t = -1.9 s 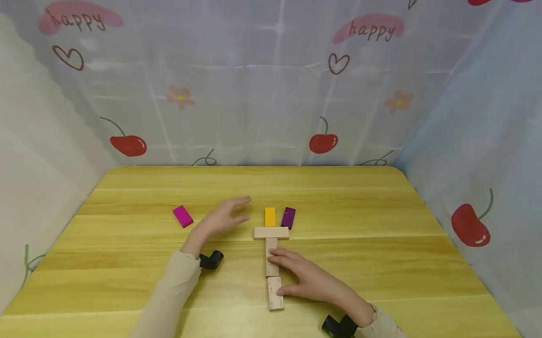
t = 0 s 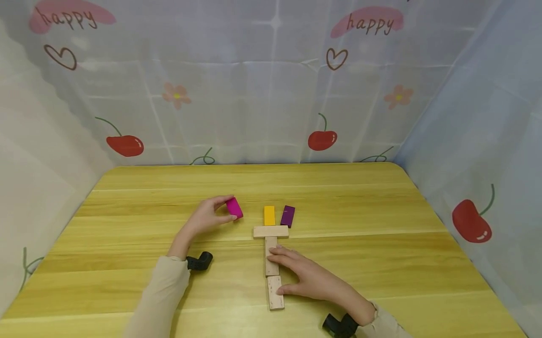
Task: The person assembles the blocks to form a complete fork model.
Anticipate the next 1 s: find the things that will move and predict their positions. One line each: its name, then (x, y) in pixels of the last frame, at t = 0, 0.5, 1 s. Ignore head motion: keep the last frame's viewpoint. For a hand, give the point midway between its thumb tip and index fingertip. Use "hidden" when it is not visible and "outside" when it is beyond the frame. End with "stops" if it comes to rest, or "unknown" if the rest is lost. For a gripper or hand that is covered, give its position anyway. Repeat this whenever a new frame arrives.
magenta block: (235, 207) (250, 215) (251, 216)
left hand: (236, 207) (253, 214) (255, 216)

